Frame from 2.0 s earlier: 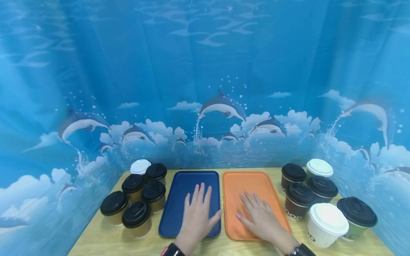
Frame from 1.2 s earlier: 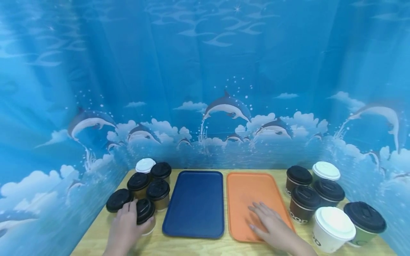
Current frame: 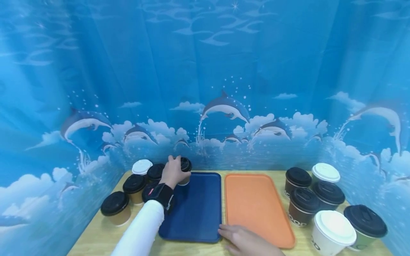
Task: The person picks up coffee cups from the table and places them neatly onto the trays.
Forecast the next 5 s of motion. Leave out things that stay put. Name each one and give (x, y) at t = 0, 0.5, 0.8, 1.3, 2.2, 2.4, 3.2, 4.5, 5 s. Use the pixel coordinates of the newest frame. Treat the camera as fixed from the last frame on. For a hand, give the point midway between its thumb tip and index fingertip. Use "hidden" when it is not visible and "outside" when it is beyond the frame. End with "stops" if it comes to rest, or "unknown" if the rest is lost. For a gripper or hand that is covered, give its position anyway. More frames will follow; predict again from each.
brown paper cup with black lid: (149, 193) (149, 193) (149, 193) (149, 193) (149, 193) (149, 193) (151, 198) (206, 164) (209, 169)
left hand: (184, 165) (184, 166) (184, 168) (184, 167) (175, 165) (168, 174) (157, 191) (207, 160) (211, 165)

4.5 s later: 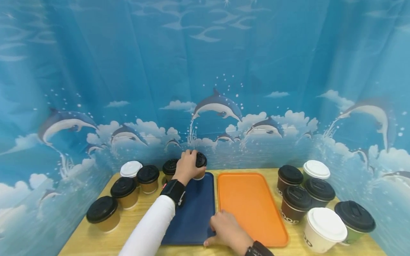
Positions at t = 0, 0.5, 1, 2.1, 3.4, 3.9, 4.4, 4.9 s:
brown paper cup with black lid: (148, 178) (148, 178) (148, 178) (150, 177) (150, 176) (186, 184) (199, 190) (201, 190)
left hand: (200, 160) (203, 165) (204, 165) (155, 174) (150, 170) (185, 177) (199, 182) (200, 181)

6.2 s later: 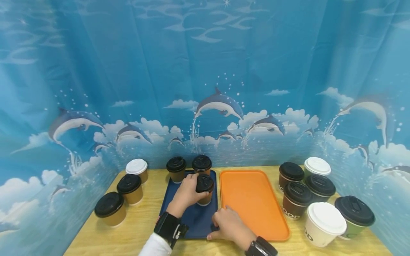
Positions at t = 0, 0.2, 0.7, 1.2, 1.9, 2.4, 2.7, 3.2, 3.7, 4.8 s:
brown paper cup with black lid: (111, 208) (111, 208) (111, 208) (111, 208) (111, 208) (111, 208) (111, 208) (111, 207) (113, 207) (189, 210)
left hand: (203, 184) (205, 184) (197, 169) (193, 164) (193, 171) (177, 202) (149, 190) (109, 205) (110, 202) (192, 204)
right hand: (212, 235) (211, 235) (212, 235) (212, 235) (212, 235) (212, 234) (211, 234) (211, 234) (211, 234) (212, 225)

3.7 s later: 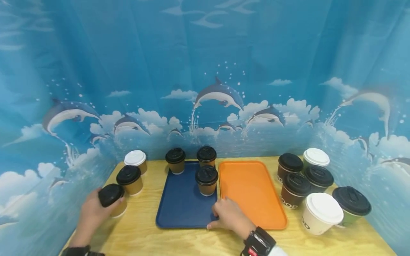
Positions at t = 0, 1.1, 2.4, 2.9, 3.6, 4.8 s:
brown paper cup with black lid: (113, 200) (190, 203) (173, 183) stops
left hand: (110, 195) (192, 197) (173, 178) (169, 178) (169, 178) (163, 176)
right hand: (211, 225) (211, 216) stops

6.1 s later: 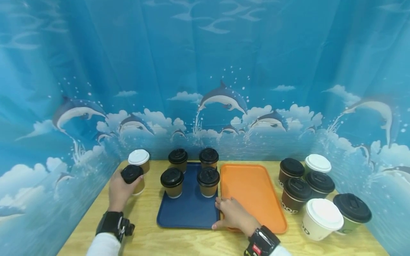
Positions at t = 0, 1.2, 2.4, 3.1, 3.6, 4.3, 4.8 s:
brown paper cup with black lid: (134, 179) (162, 185) (208, 207) stops
left hand: (131, 175) (159, 178) (206, 201) (200, 192) (205, 203) (177, 176) (170, 176)

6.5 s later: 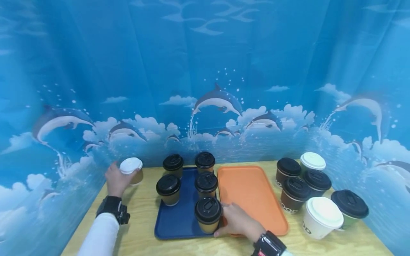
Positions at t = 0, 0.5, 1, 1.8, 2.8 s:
brown paper cup with white lid: (133, 171) (133, 170) (133, 179) (162, 214) (167, 215)
left hand: (126, 167) (129, 166) (129, 175) (160, 210) (164, 214)

